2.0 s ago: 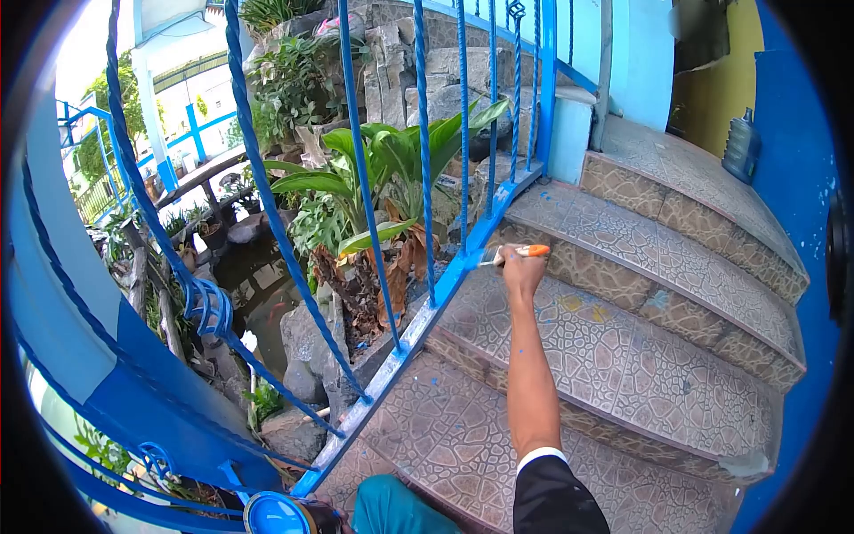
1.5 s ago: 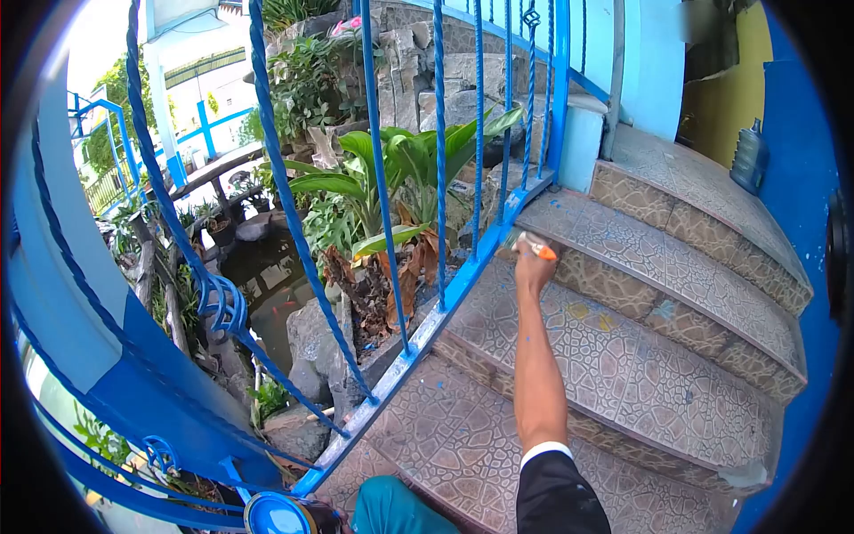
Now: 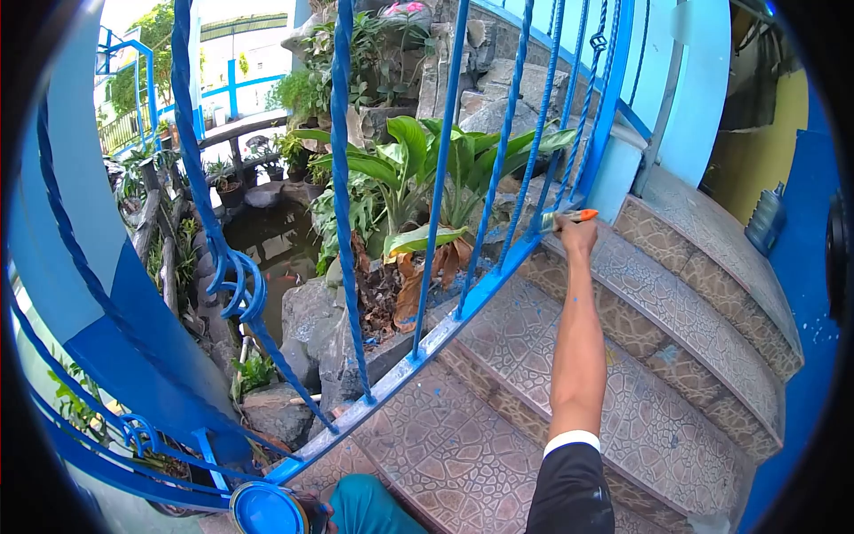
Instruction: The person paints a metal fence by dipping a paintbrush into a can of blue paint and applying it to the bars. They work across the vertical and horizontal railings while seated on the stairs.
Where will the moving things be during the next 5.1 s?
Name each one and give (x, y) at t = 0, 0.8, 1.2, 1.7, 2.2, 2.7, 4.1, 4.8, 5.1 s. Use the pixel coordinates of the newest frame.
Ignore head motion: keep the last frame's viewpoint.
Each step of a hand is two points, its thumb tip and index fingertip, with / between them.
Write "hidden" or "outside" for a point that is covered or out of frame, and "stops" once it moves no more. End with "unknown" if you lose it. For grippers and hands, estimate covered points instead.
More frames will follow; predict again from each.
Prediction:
orange-tipped paintbrush: (567, 218) (572, 217) (576, 220) (581, 221) (580, 206) (561, 212) (565, 223) (579, 211) (570, 219)
right hand: (562, 214)/(568, 219) (567, 213)/(574, 221) (573, 213)/(578, 221) (580, 211)/(582, 220) (572, 204)/(578, 199) (557, 214)/(558, 205) (559, 220)/(566, 217) (578, 204)/(588, 209) (571, 213)/(581, 216)

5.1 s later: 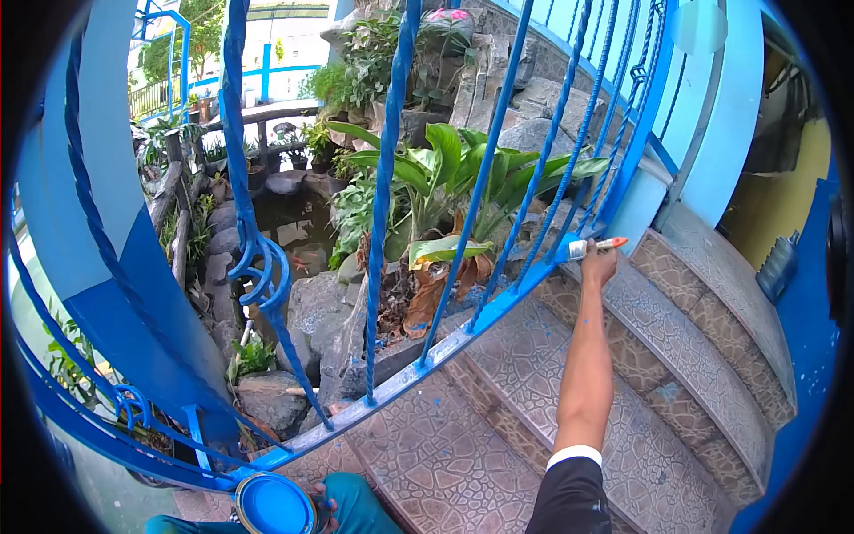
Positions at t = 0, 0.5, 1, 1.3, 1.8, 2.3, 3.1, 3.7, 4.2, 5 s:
orange-tipped paintbrush: (591, 247) (607, 255) (580, 298) (549, 309) (522, 337) (500, 360) (484, 370) (475, 383) (411, 478) (272, 464)
can of blue paint: hidden hidden (264, 499) (262, 497) (271, 492) (260, 485) (266, 482) (266, 479) (296, 480) (290, 489)
right hand: (592, 240)/(602, 245) (602, 247)/(612, 254) (576, 293)/(582, 294) (546, 304)/(551, 300) (520, 333)/(522, 330) (494, 351)/(499, 346) (481, 369)/(483, 363) (477, 385)/(482, 380) (419, 483)/(453, 430) (254, 472)/(268, 433)

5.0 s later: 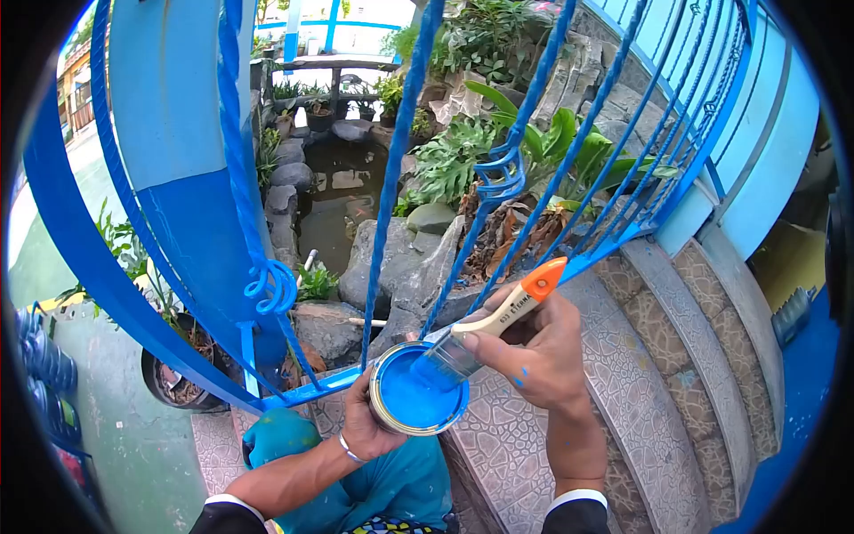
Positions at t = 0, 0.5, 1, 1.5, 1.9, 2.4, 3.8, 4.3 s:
orange-tipped paintbrush: (488, 327) (544, 333) (569, 354) (553, 331) (580, 322) (574, 310) (525, 342) (515, 348)
can of blue paint: (418, 388) (418, 388) (398, 387) (394, 385) (390, 386) (385, 385) (380, 388) (377, 390)
left hand: (371, 365)/(418, 354) (368, 365)/(422, 357) (381, 368)/(427, 373) (384, 372)/(426, 373) (381, 372)/(418, 370) stops
right hand: (468, 336)/(486, 300) (541, 320)/(558, 310) (569, 356)/(578, 352) (548, 324)/(555, 318) (581, 321)/(585, 317) (571, 305)/(577, 301) (519, 340)/(525, 334) (511, 349)/(516, 341)

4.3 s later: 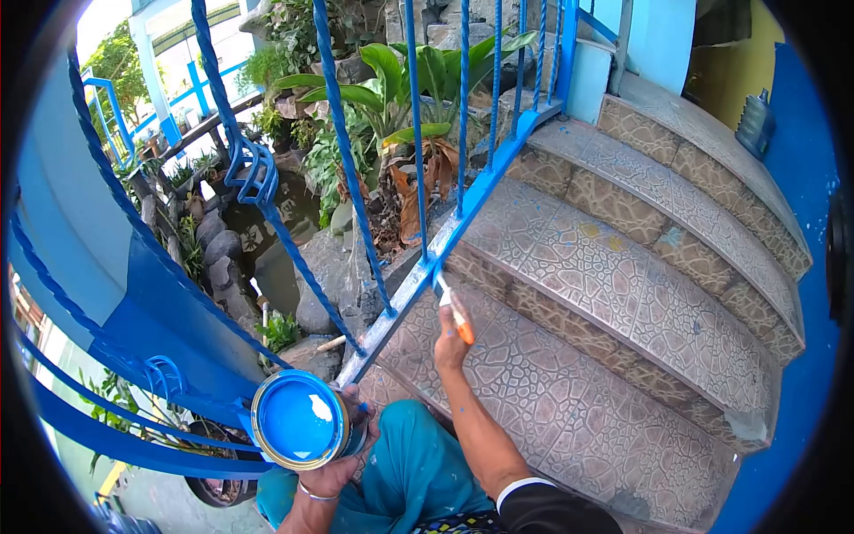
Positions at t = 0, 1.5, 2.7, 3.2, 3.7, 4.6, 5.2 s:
orange-tipped paintbrush: (452, 304) (431, 351) (430, 334) (478, 283) (420, 363) (450, 334) (226, 405)
can of blue paint: (304, 421) (293, 418) (287, 423) (285, 428) (273, 438) (268, 449) (294, 432)
left hand: (293, 407)/(331, 387) (281, 412)/(321, 387) (277, 411)/(315, 388) (274, 415)/(317, 395) (262, 429)/(301, 407) (261, 432)/(293, 413) (249, 430)/(282, 403)
right hand: (447, 308)/(451, 296) (436, 341)/(431, 346) (437, 322)/(439, 327) (490, 281)/(485, 283) (427, 358)/(432, 358) (460, 331)/(459, 329) (235, 433)/(214, 389)

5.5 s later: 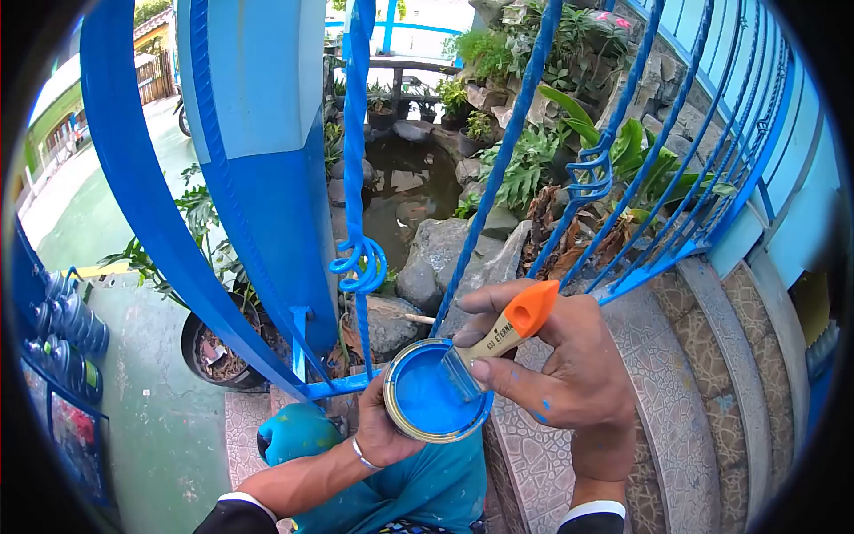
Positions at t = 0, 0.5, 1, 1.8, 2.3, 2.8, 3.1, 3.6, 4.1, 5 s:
orange-tipped paintbrush: (491, 344) (526, 340) (587, 367) (507, 377) (510, 377) (527, 376) (555, 355) (529, 386) (495, 379) (488, 384)
can of blue paint: (438, 391) (434, 393) (422, 388) (380, 383) (380, 383) (382, 382) (381, 383) (377, 380) (375, 384) (372, 386)
left hand: (384, 365)/(436, 354) (377, 367)/(438, 358) (378, 368)/(431, 362) (381, 378)/(419, 358) (383, 375)/(420, 359) (384, 374)/(424, 360) (385, 373)/(422, 361) (380, 371)/(419, 358) (378, 375)/(416, 358) (379, 377)/(413, 362)
right hand: (479, 364)/(474, 305) (527, 343)/(543, 292) (612, 362)/(630, 331) (516, 374)/(517, 376) (517, 374)/(517, 375) (537, 370)/(534, 373) (568, 352)/(563, 354) (536, 387)/(535, 387) (503, 376)/(503, 378) (501, 380)/(503, 382)

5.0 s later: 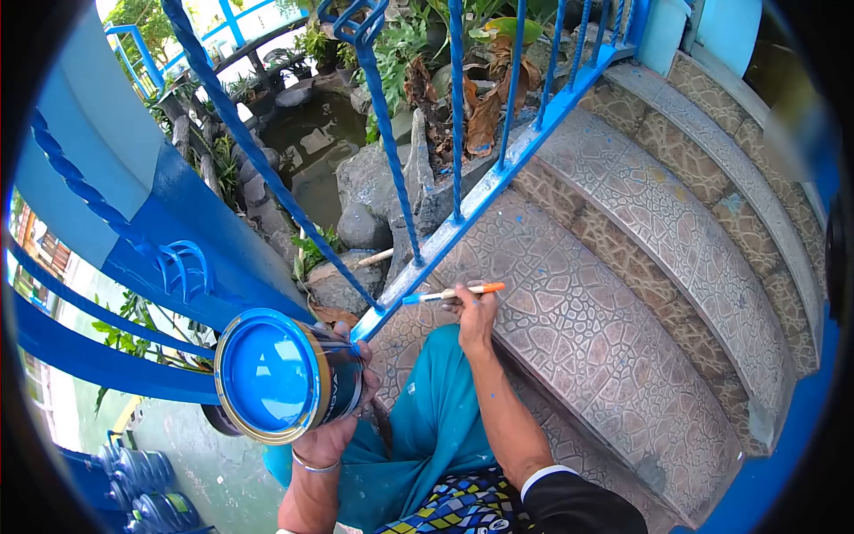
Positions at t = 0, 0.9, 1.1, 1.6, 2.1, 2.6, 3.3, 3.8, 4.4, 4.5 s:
orange-tipped paintbrush: (452, 294) (490, 274) (423, 325) (433, 301) (536, 251) (371, 215) (231, 309) (322, 254) (357, 291) (386, 375)
can of blue paint: (284, 376) (282, 374) (279, 370) (274, 374) (290, 369) (346, 345) (348, 350) (347, 348) (346, 349) (338, 350)
left hand: (282, 365)/(316, 327) (274, 369)/(315, 325) (271, 361)/(313, 321) (273, 360)/(302, 324) (284, 352)/(319, 323) (276, 349)/(331, 313) (286, 349)/(329, 320) (278, 350)/(334, 313) stops
right hand: (463, 283)/(468, 283) (501, 265)/(500, 267) (424, 317)/(427, 318) (435, 293)/(441, 293) (567, 251)/(555, 256) (361, 200)/(430, 66) (230, 337)/(222, 283) (310, 260)/(324, 220) (350, 338)/(336, 289) (405, 409)/(380, 400)

